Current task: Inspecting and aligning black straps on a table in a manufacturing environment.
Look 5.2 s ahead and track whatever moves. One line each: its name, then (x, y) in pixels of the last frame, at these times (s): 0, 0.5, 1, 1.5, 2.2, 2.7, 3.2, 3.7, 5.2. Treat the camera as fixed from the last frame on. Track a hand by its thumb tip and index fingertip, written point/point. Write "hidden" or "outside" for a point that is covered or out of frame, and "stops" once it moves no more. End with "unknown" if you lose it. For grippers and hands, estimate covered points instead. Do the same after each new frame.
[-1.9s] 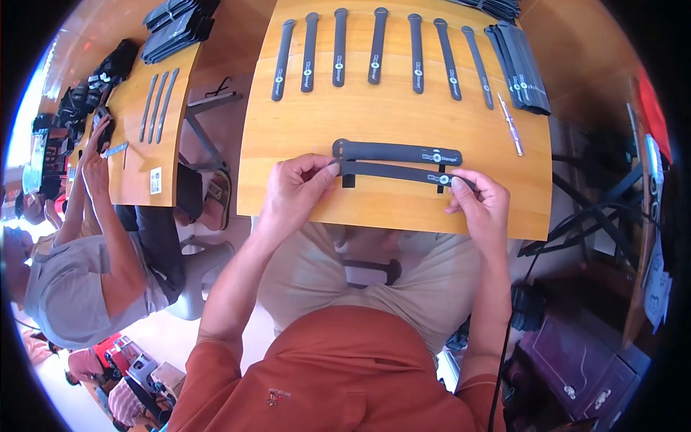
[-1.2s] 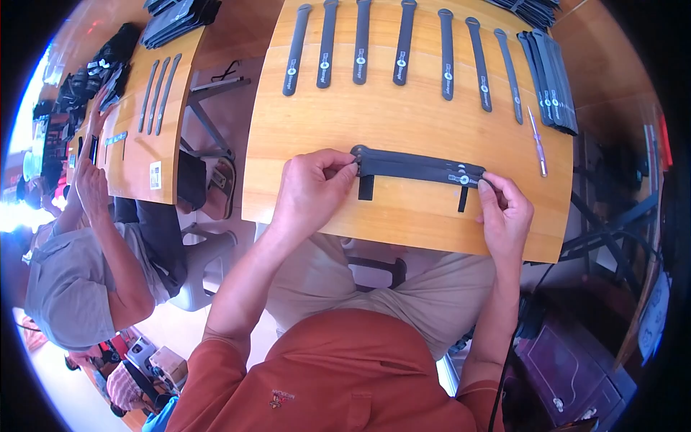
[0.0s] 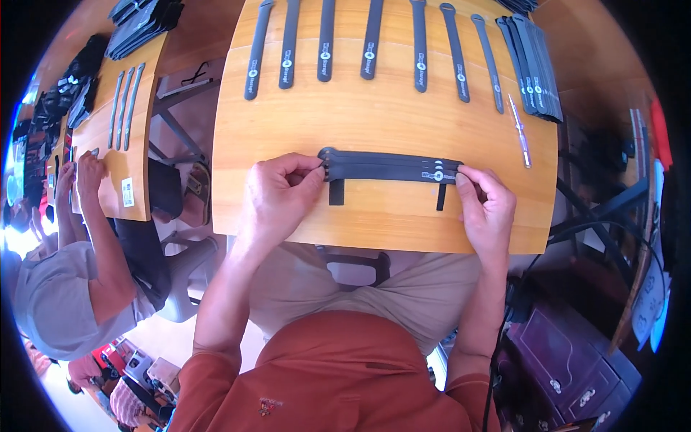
black strap with logo: (490, 62) (490, 62) (490, 62) (490, 62) (490, 62) (490, 62) (490, 62) (490, 62) (510, 47)
left hand: (319, 172)/(320, 168) (316, 173)/(317, 171) (318, 173)/(318, 171) (318, 172)/(318, 171) (316, 169)/(314, 168) (320, 163)/(315, 161) (319, 174)/(315, 160) (343, 212)/(333, 159) (311, 206)/(306, 176)
right hand: (460, 178)/(461, 171) (458, 179)/(459, 172) (458, 179)/(460, 173) (460, 176)/(460, 172) (457, 173)/(460, 170) (458, 170)/(462, 167) (456, 169)/(459, 166) (421, 199)/(438, 162) (529, 102)/(527, 90)

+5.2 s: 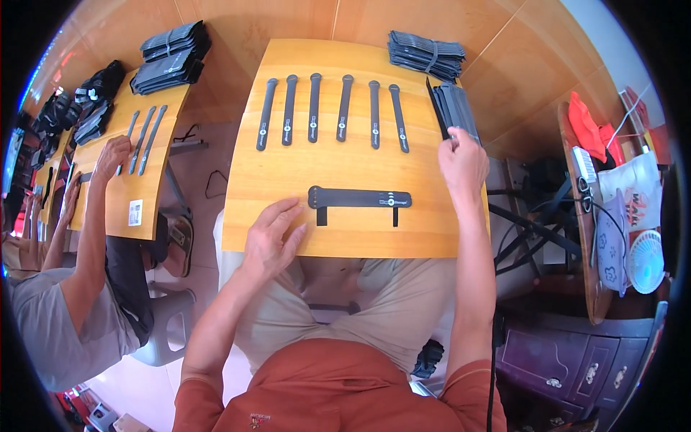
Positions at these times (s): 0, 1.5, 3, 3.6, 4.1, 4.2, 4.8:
black strap with logo: (436, 108) (365, 212) (360, 208) stops
left hand: (303, 230)/(300, 207) (314, 213)/(311, 209) (309, 210)/(307, 209) (306, 213)/(304, 211) unknown
right hand: (450, 142)/(449, 135) (410, 212)/(407, 210) stops

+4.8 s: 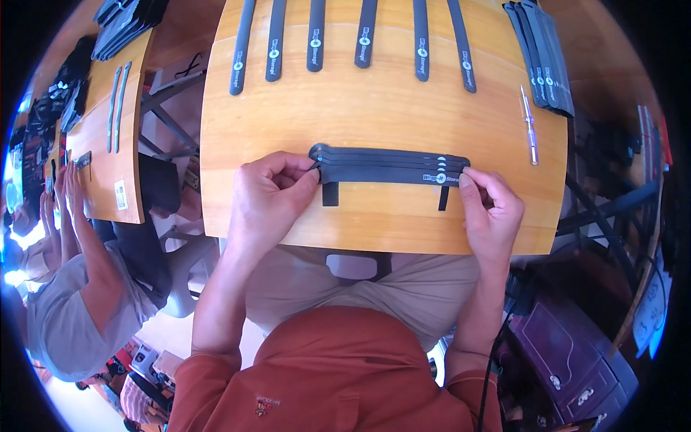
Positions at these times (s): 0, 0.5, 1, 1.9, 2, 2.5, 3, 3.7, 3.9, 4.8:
black strap with logo: (463, 40) (463, 40) (463, 40) (463, 40) (463, 40) (463, 40) (463, 40) (510, 37) (442, 232) (387, 227)
left hand: (312, 175)/(311, 171) (312, 174)/(311, 172) (311, 173)/(310, 170) (309, 167)/(301, 161) (311, 168)/(305, 161) (374, 216)/(369, 162) (335, 216)/(327, 160) (341, 218)/(328, 161) (343, 225)/(319, 171) (321, 216)/(320, 202)
right hand: (463, 179)/(465, 173) (462, 179)/(464, 174) (462, 178)/(465, 173) (462, 173)/(466, 167) (463, 172)/(466, 165) (398, 195)/(412, 157) (456, 109)/(468, 96) (516, 99)/(514, 98) (480, 239)/(471, 213) (469, 208)/(467, 198)

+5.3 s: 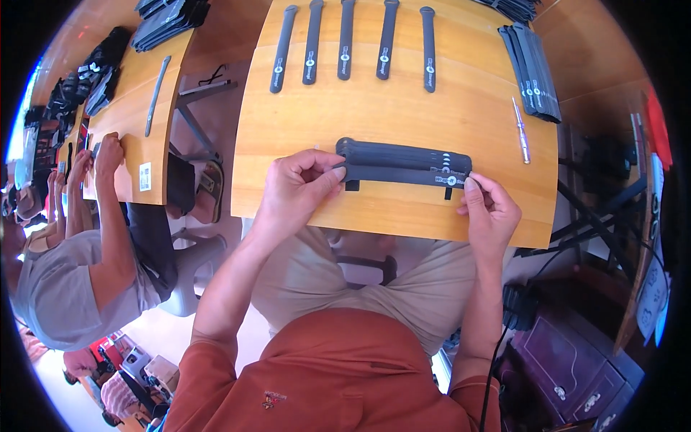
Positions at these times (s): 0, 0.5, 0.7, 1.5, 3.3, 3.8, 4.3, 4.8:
left hand: (339, 170)/(343, 162) (338, 164)/(340, 161) (337, 163)/(337, 163) (339, 166)/(338, 164) (334, 170)/(333, 168) (335, 172)/(333, 168) (342, 169)/(341, 164) (334, 162)/(330, 151)
right hand: (467, 181)/(467, 175) (467, 176)/(466, 172) (467, 174)/(466, 172) (470, 176)/(470, 174) (466, 179)/(467, 175) (466, 178)/(467, 172) (425, 181)/(434, 161) (350, 176)/(354, 154)

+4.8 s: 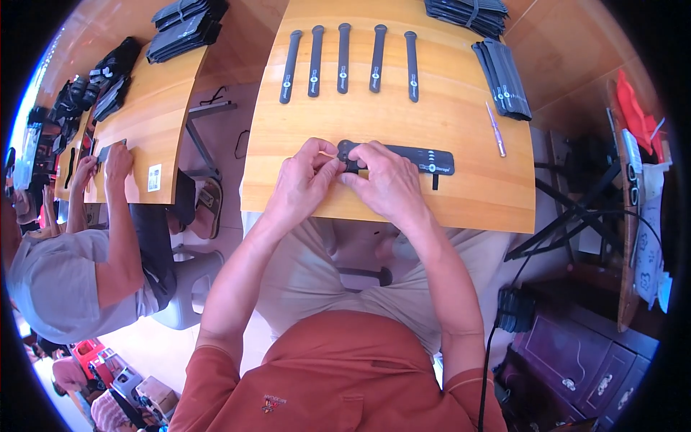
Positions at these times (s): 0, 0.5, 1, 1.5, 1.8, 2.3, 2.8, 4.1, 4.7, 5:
black strap with logo: (402, 165) (402, 164) (406, 163) (404, 163) (404, 163) (407, 165) (481, 172) (405, 233) (398, 170) (397, 167)
left hand: (335, 162)/(332, 153) (338, 168)/(339, 154) (340, 163)/(341, 152) (341, 164)/(348, 153) (341, 167)/(349, 154) (345, 165)/(348, 157) (346, 162)/(346, 158) (365, 220)/(368, 211) (339, 164)/(342, 162) (338, 162)/(340, 162)
right hand: (350, 175)/(353, 156) (355, 168)/(357, 166) (357, 166)/(362, 166) (361, 162)/(367, 160) (351, 168)/(359, 156) (358, 158)/(363, 160) (530, 181)/(529, 183) (435, 238)/(436, 227) (455, 177)/(453, 167) (452, 171)/(451, 165)

